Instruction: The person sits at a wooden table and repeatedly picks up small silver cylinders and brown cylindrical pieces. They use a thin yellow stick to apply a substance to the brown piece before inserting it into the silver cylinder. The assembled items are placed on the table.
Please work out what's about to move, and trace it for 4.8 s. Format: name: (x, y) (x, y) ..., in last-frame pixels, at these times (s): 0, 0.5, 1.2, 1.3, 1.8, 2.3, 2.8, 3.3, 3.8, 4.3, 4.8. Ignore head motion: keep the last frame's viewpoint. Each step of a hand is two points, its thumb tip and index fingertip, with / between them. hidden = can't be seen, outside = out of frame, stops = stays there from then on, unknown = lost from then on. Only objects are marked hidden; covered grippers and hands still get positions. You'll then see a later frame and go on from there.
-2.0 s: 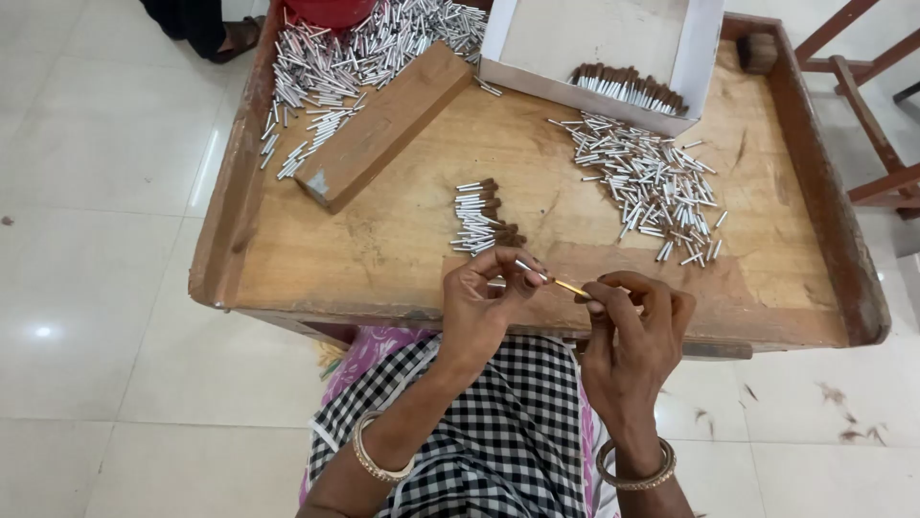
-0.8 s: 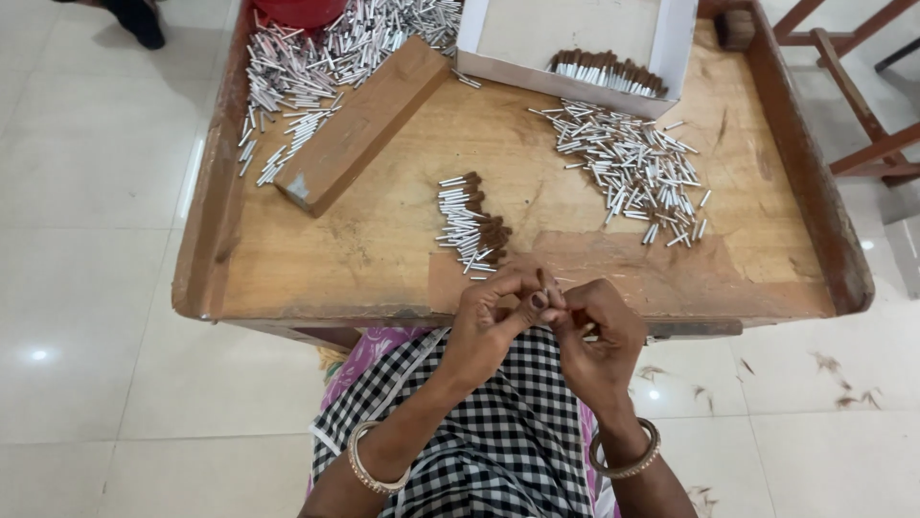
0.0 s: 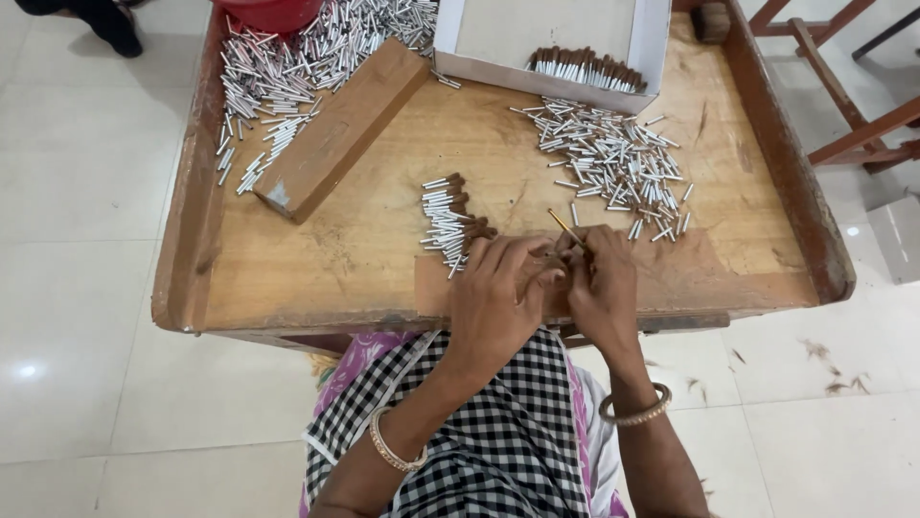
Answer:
thin yellow stick: (569, 233) (553, 278) (622, 306) (625, 301) (529, 314) (545, 271) (547, 291) (553, 296) (559, 302) (634, 220) hidden
silver cylinder with brown bristles: (559, 259) (507, 259) (538, 292) (538, 289) (498, 267) hidden hidden hidden hidden hidden hidden
silver cylinder with brown bristles: (575, 214) (575, 214) (575, 214) (575, 214) (575, 214) (548, 279) (506, 278) (533, 284) (532, 287) (453, 226) hidden
left hand: (544, 271)/(544, 243) (514, 263)/(511, 257) (533, 299)/(540, 289) (530, 300)/(541, 287) (503, 282)/(514, 276) (522, 275)/(530, 256) (524, 288)/(523, 277) (525, 298)/(533, 281) (535, 300)/(544, 295) (442, 238)/(453, 222) (525, 268)/(525, 263)
right hand: (576, 253)/(570, 242) (577, 285)/(562, 275) (552, 288)/(549, 282) (551, 287)/(548, 283) (534, 289)/(537, 287) (573, 265)/(555, 253) (576, 299)/(560, 286) (552, 290)/(547, 267) (555, 304)/(554, 287) (624, 236)/(640, 228) (561, 275)/(569, 249)

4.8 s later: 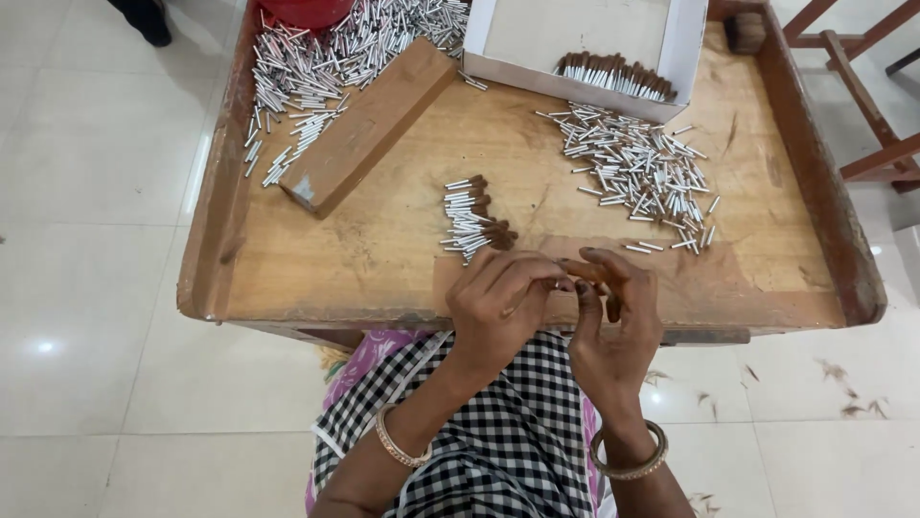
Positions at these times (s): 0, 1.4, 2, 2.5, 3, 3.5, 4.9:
thin yellow stick: hidden hidden (565, 270) (561, 291) (553, 293) (647, 321) (580, 271)
silver cylinder with brown bristles: (565, 282) (543, 293) hidden hidden hidden hidden hidden
silver cylinder with brown bristles: hidden (558, 269) (549, 279) (518, 275) (524, 275) (557, 301) hidden
left hand: (548, 272)/(549, 267) (546, 298)/(555, 294) (525, 283)/(532, 264) (522, 277)/(524, 272) (528, 283)/(530, 270) (537, 313)/(551, 292) (535, 280)/(543, 269)
right hand: (585, 281)/(594, 254) (563, 308)/(558, 295) (580, 274)/(570, 262) (589, 302)/(572, 288) (569, 300)/(560, 288) (575, 295)/(574, 297) (592, 283)/(590, 266)

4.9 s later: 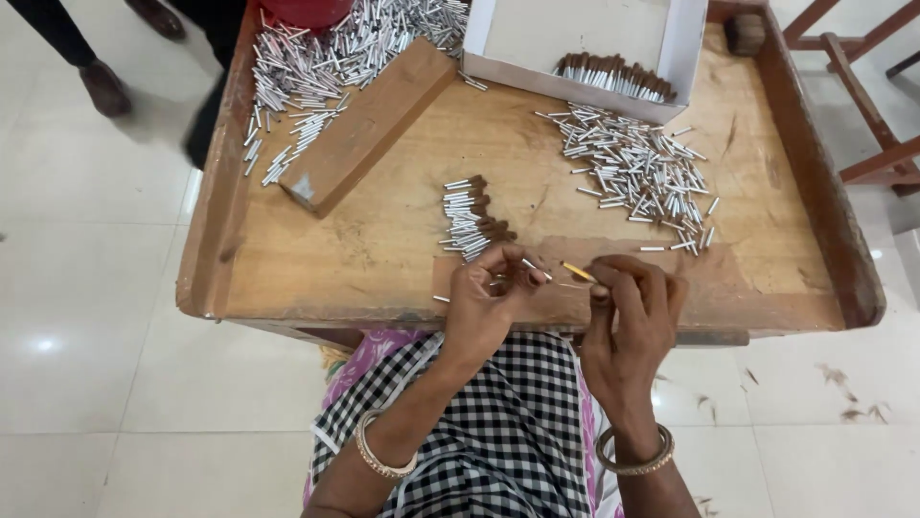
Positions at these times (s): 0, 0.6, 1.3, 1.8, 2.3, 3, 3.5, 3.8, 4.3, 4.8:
thin yellow stick: (582, 273) (569, 295) (647, 309) (575, 340) (614, 258) (563, 293) (637, 321) (627, 309) (582, 252) (598, 233)
silver cylinder with brown bristles: (536, 269) (541, 280) (560, 299) (545, 291) hidden hidden hidden hidden hidden hidden
silver cylinder with brown bristles: (651, 249) (651, 249) (651, 249) (651, 249) (606, 263) (527, 278) (560, 298) (549, 283) (518, 244) hidden
left hand: (537, 282)/(544, 271) (551, 283)/(548, 278) (524, 310)/(557, 286) (552, 308)/(559, 305) (542, 266)/(555, 247) (541, 284)/(540, 278) (547, 312)/(560, 299) (549, 309)/(557, 299) (508, 257)/(519, 241) (561, 269)/(559, 241)
right hand: (593, 286)/(592, 268) (584, 300)/(572, 287) (581, 293)/(576, 296) (557, 305)/(562, 309) (633, 267)/(628, 248) (588, 306)/(572, 290) (572, 296)/(568, 288) (583, 294)/(571, 290) (601, 263)/(593, 248) (590, 252)/(585, 241)

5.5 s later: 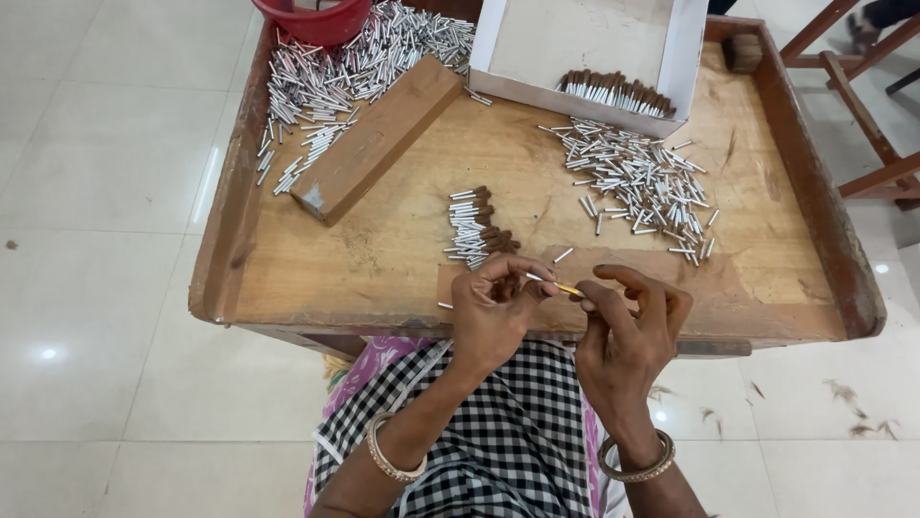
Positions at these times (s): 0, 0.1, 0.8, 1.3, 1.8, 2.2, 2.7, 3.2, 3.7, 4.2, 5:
thin yellow stick: (572, 291) (571, 291) (576, 275) (579, 264) (564, 257) (595, 280) (570, 302) (579, 265) (587, 233) (594, 206) (587, 284)
silver cylinder with brown bristles: (536, 278) (539, 277) (562, 287) (495, 238) hidden hidden hidden hidden hidden hidden hidden
silver cylinder with brown bristles: (563, 255) (563, 255) (563, 255) (563, 255) (563, 255) (552, 289) (528, 288) (569, 292) (554, 290) (495, 239) hidden
left hand: (548, 282)/(546, 275) (550, 283)/(551, 274) (550, 307)/(563, 291) (483, 253)/(496, 234) (508, 278)/(527, 247) (554, 295)/(543, 275) (539, 294)/(538, 288) (553, 308)/(564, 292) (560, 311)/(569, 307) (479, 253)/(493, 235) (547, 271)/(546, 266)
right hand: (598, 299)/(582, 287) (590, 303)/(579, 286) (581, 291)/(574, 281) (590, 262)/(584, 254) (596, 281)/(574, 253) (567, 286)/(568, 280) (600, 316)/(581, 304) (588, 305)/(583, 289) (598, 310)/(591, 285) (601, 215)/(605, 207) (601, 292)/(596, 279)

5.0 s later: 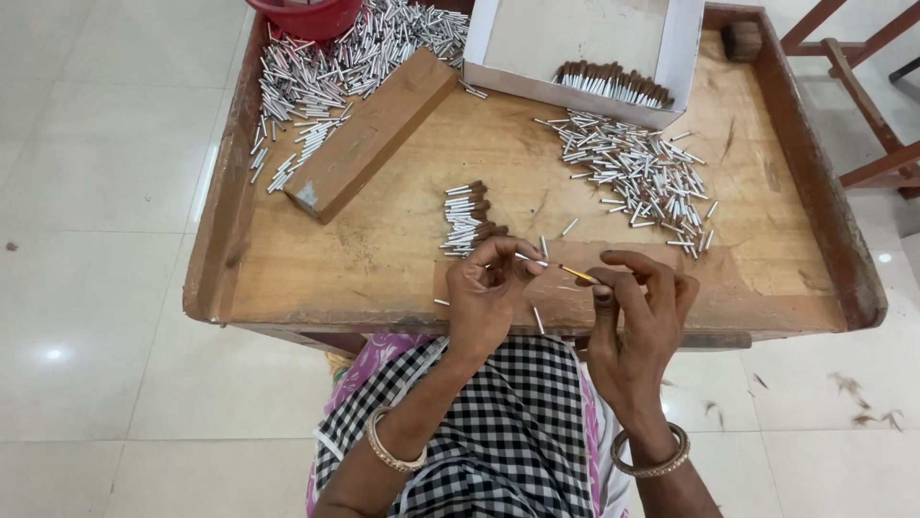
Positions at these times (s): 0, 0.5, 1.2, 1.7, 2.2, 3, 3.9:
thin yellow stick: (582, 275) hidden hidden (554, 290) (567, 319) (563, 304) hidden
silver cylinder with brown bristles: (530, 260) (544, 263) (546, 284) hidden hidden hidden hidden
silver cylinder with brown bristles: (539, 319) (539, 319) (539, 319) (539, 319) (550, 296) (533, 290) (538, 290)
left hand: (541, 262)/(540, 257) (540, 276)/(544, 258) (545, 291)/(552, 293) (512, 275)/(520, 256) (537, 300)/(548, 284) (549, 293)/(548, 288) (546, 303)/(554, 303)
right hand: (596, 283)/(590, 270) (587, 284)/(583, 275) (554, 299)/(562, 299) (570, 302)/(564, 285) (588, 306)/(572, 286) (582, 313)/(567, 295) (565, 309)/(563, 292)

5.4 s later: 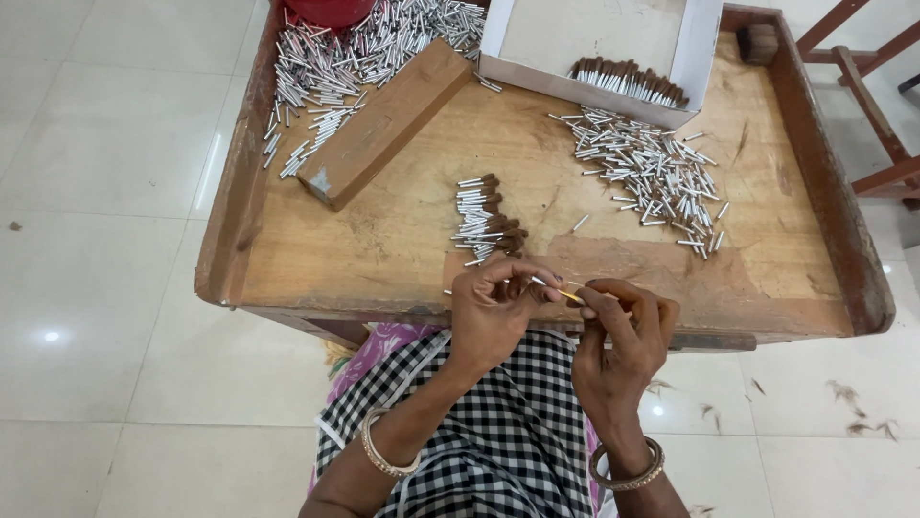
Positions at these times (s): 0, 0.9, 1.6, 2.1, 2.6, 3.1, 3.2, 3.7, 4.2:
thin yellow stick: (574, 298) hidden (613, 256) (575, 286) (608, 295) (643, 305) (644, 288) (647, 222) (655, 273)
silver cylinder with brown bristles: (542, 282) (561, 283) hidden hidden hidden hidden hidden hidden hidden
silver cylinder with brown bristles: (581, 223) (581, 223) (570, 268) (533, 268) (563, 280) (568, 283) (555, 278) (509, 231) hidden
left hand: (550, 284)/(555, 281) (557, 299)/(563, 295) (566, 272)/(558, 257) (541, 272)/(541, 268) (556, 292)/(562, 279) (564, 305)/(566, 291) (560, 297)/(558, 283) (504, 239)/(507, 224) (575, 274)/(581, 274)
right hand: (592, 302)/(581, 291) (567, 306)/(569, 304) (571, 265)/(572, 257) (601, 298)/(586, 284) (586, 292)/(586, 276) (600, 290)/(585, 279) (595, 295)/(577, 279) (659, 240)/(652, 223) (595, 280)/(602, 262)

